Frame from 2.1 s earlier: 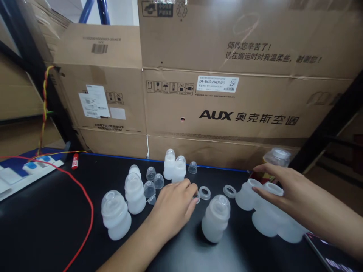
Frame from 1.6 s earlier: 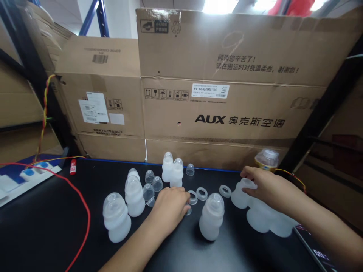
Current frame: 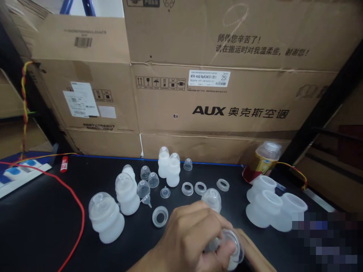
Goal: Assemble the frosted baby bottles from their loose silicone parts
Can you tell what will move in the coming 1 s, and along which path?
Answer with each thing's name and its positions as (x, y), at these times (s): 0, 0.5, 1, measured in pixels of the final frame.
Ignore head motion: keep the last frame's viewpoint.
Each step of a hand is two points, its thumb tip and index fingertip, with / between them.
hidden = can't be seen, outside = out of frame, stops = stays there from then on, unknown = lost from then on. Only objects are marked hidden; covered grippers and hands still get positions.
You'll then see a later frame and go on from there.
left hand: (240, 250)/(226, 247) (251, 258)/(243, 253) (255, 263)/(239, 220)

